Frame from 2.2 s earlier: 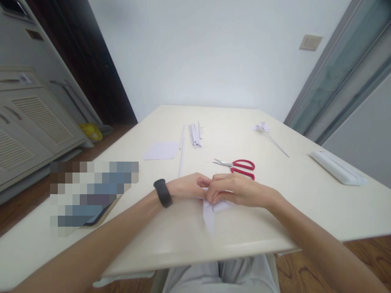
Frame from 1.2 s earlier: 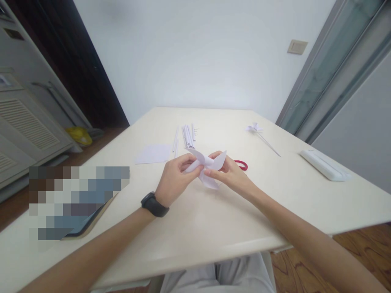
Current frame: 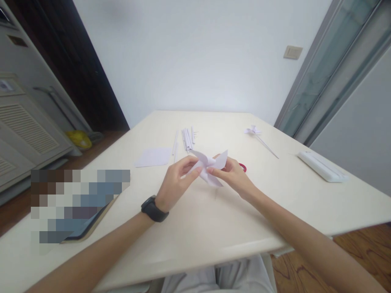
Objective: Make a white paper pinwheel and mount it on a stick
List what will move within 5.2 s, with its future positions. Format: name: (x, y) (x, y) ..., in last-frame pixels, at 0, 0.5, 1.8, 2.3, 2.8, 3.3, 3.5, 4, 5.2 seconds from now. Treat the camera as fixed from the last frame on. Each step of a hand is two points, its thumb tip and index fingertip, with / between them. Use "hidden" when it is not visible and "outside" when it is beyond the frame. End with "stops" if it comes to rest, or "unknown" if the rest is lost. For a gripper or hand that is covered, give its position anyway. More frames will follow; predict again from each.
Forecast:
white paper pinwheel head: (208, 167) (206, 168) (207, 167) (207, 168) (207, 168) (206, 168) (205, 170) (206, 167) (214, 160)
rolled white paper stick: (176, 154) (176, 154) (176, 154) (176, 154) (176, 154) (176, 154) (176, 154) (176, 154) (175, 167)
left hand: (202, 168)/(207, 166) (203, 168)/(206, 166) (205, 169)/(204, 169) (204, 170)/(203, 170) (203, 170)/(203, 170) (204, 170)/(203, 171) (205, 170)/(204, 171) (206, 169)/(205, 170) (176, 172)/(174, 169)
right hand: (209, 169)/(209, 167) (211, 170)/(204, 172) (211, 169)/(211, 169) (210, 170)/(212, 170) (210, 170)/(211, 171) (210, 171)/(211, 171) (209, 171)/(210, 172) (210, 169)/(211, 169) (219, 160)/(219, 161)

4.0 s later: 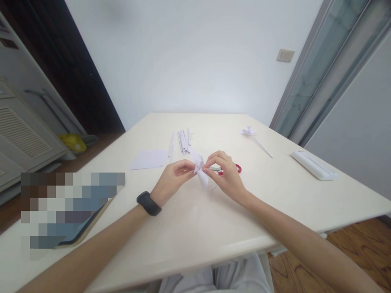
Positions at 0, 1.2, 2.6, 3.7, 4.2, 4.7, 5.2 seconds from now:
white paper pinwheel head: (200, 168) (208, 161) (214, 156) (216, 154) (216, 154) (215, 154) (220, 149)
rolled white paper stick: (172, 155) (171, 169) (194, 178) (200, 208) (199, 207) (198, 207) (195, 198)
left hand: (200, 170)/(200, 171) (171, 174)/(169, 171) (197, 189)/(198, 186) (202, 229)/(200, 220) (202, 229)/(201, 219) (207, 228)/(201, 220) (200, 216)/(202, 207)
right hand: (204, 170)/(205, 170) (213, 161)/(213, 162) (220, 155)/(219, 157) (221, 153)/(220, 156) (221, 153)/(221, 155) (222, 154)/(221, 157) (228, 150)/(227, 151)

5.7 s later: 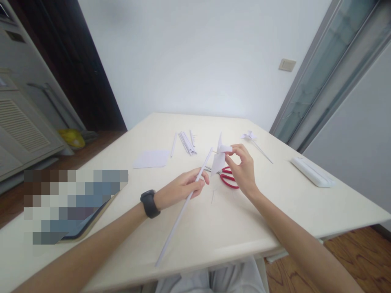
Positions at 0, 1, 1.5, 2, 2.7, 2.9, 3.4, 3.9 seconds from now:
white paper pinwheel head: (221, 154) (218, 158) (213, 149) (183, 131) (212, 116) (200, 113) (193, 108) (177, 107)
rolled white paper stick: (188, 199) (181, 205) (178, 204) (187, 188) (204, 162) (199, 158) (197, 153) (190, 152)
left hand: (206, 182)/(209, 185) (206, 177)/(199, 192) (204, 171)/(199, 183) (192, 159)/(194, 165) (204, 177)/(208, 173) (200, 173)/(203, 171) (202, 176)/(203, 174) (198, 171)/(200, 172)
right hand: (227, 155)/(226, 156) (224, 158)/(224, 160) (227, 155)/(227, 158) (200, 188)/(192, 191) (198, 186)/(198, 191) (197, 191)/(196, 191) (200, 187)/(197, 188) (200, 183)/(199, 187)

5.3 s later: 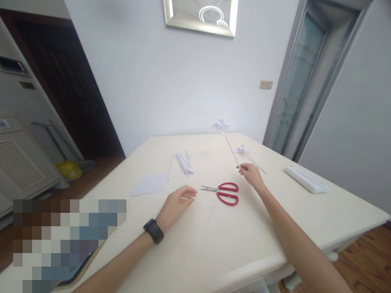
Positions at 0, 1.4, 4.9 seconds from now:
white paper pinwheel head: (221, 127) hidden (235, 152)
rolled white paper stick: (232, 151) hidden (244, 166)
left hand: (192, 199)/(197, 195) (194, 206)/(201, 205) unknown

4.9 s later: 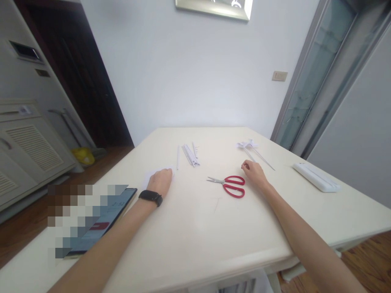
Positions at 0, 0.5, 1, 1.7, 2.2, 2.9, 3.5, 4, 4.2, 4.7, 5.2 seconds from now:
square white paper sheet: hidden (153, 175) (158, 175) (193, 180) (206, 173) (210, 177) (210, 177) (208, 181) (206, 180) stops

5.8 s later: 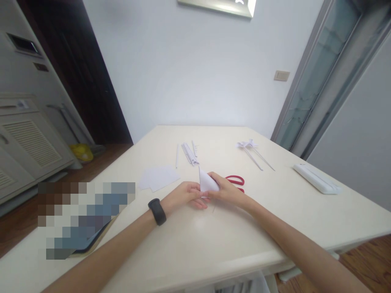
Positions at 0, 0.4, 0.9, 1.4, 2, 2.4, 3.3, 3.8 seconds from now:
left hand: (209, 193)/(210, 196) (207, 195)/(210, 198) (207, 196)/(211, 197) (207, 194)/(208, 194) (201, 192)/(202, 188) (200, 194)/(201, 190) (196, 185)/(194, 180) (200, 190)/(197, 183)
right hand: (206, 194)/(204, 183) (206, 194)/(207, 187) (206, 194)/(208, 187) (206, 193)/(208, 188) (210, 185)/(219, 185) (209, 182)/(218, 187) (211, 180)/(216, 189) (215, 174)/(216, 185)

